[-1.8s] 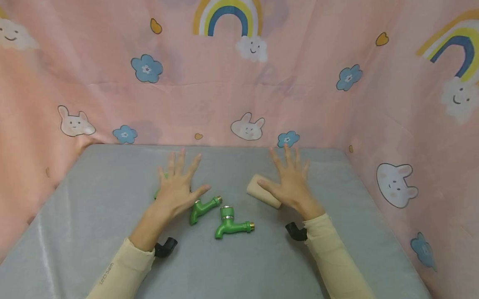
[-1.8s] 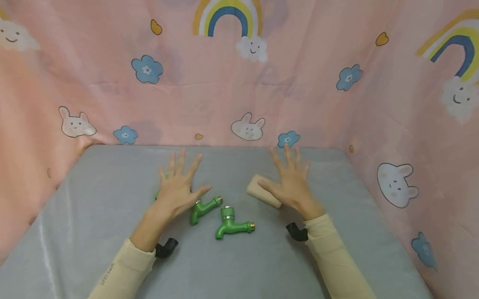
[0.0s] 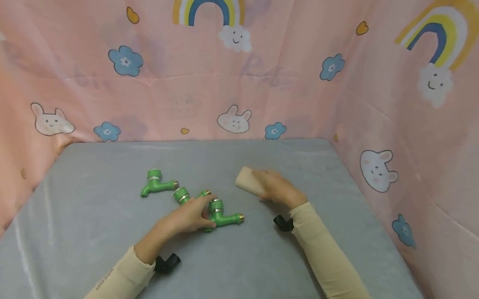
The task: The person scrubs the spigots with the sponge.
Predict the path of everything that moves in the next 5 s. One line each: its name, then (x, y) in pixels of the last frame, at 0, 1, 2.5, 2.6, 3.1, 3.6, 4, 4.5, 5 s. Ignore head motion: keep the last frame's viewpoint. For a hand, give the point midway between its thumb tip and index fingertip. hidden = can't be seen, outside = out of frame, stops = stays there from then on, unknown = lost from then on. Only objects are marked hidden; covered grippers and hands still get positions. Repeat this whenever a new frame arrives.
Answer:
beige sponge: (251, 182) (239, 171) (245, 164) (244, 164) (245, 163) (238, 164) (223, 167) (219, 170) (224, 163)
green spigot: (220, 218) (216, 193) (206, 176) (206, 177) (207, 178) (208, 181) (210, 184) (202, 182) (200, 181)
left hand: (223, 210) (218, 187) (209, 168) (209, 169) (209, 169) (210, 170) (210, 171) (208, 175) (205, 172)
right hand: (262, 184) (250, 174) (256, 168) (254, 168) (255, 167) (249, 168) (237, 172) (235, 172) (239, 167)

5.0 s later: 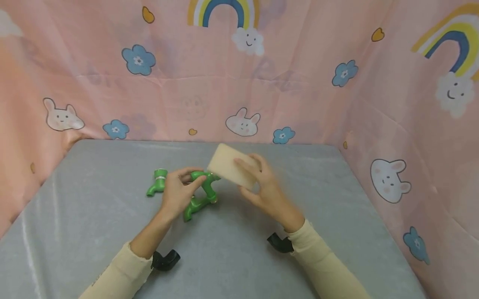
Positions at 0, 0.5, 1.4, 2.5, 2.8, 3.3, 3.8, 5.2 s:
beige sponge: (233, 166) (232, 166) (238, 169) (245, 167) (236, 169) (239, 166) (241, 168) (242, 178)
green spigot: (207, 183) (202, 182) (208, 175) (211, 178) (213, 178) (210, 174) (212, 178) (217, 190)
left hand: (213, 174) (206, 169) (218, 176) (221, 181) (221, 182) (218, 176) (219, 177) (220, 190)

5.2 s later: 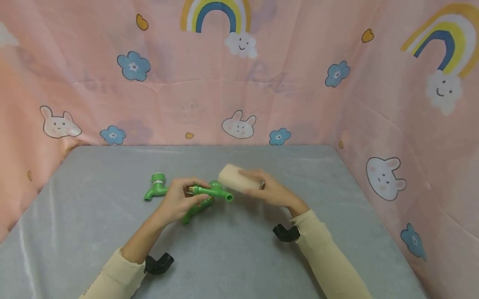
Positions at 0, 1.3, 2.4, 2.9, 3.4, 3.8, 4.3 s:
beige sponge: (239, 179) (238, 177) (244, 169) (243, 170) (242, 170) (231, 170) (229, 173)
green spigot: (214, 192) (200, 185) (201, 180) (202, 176) (209, 180) (213, 186) (215, 191)
left hand: (217, 192) (208, 182) (205, 178) (206, 179) (211, 185) (215, 190) (218, 194)

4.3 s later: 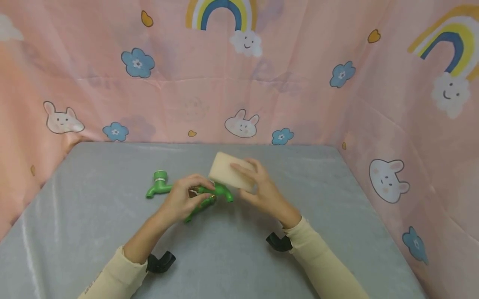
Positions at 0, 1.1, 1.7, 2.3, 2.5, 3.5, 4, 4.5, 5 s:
green spigot: (217, 190) (211, 187) (208, 184) (209, 181) (207, 181) (197, 179) (195, 178) (198, 178) (206, 177)
left hand: (220, 193) (215, 184) (215, 179) (215, 176) (214, 176) (201, 167) (204, 166) (212, 173) (218, 178)
right hand: (247, 174) (243, 176) (235, 182) (240, 176) (238, 178) (242, 174) (240, 176) (237, 180) (242, 175)

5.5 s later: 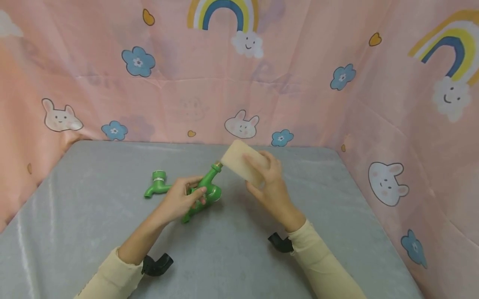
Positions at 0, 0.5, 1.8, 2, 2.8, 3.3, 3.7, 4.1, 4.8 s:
beige sponge: (244, 162) (236, 170) (229, 169) (229, 169) (240, 163) (222, 179) (241, 170) (229, 176) (237, 171)
green spigot: (207, 183) (203, 185) (194, 178) (195, 179) (196, 176) (196, 180) (195, 174) stops
left hand: (216, 184) (215, 182) (200, 167) (203, 169) (209, 177) (209, 176) (205, 171) stops
right hand: (250, 171) (246, 175) (239, 175) (240, 174) (248, 172) (235, 185) (250, 176) (243, 181) (248, 175)

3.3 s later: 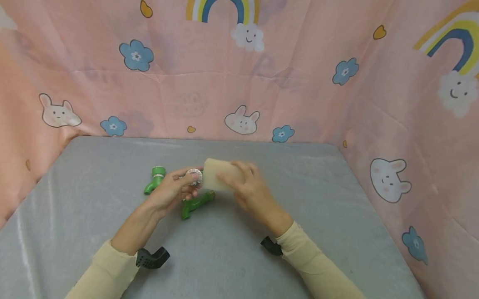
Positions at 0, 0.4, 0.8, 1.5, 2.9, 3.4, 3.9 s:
beige sponge: (222, 175) (242, 167) (229, 172) (238, 167) (242, 169) (238, 170) (250, 165)
green spigot: (195, 177) (195, 171) (194, 172) (197, 172) (215, 185) (217, 189) (214, 185)
left hand: (209, 173) (204, 168) (203, 167) (207, 167) (220, 187) (221, 188) (219, 184)
right hand: (235, 181) (250, 173) (243, 177) (248, 171) (251, 170) (249, 170) (258, 165)

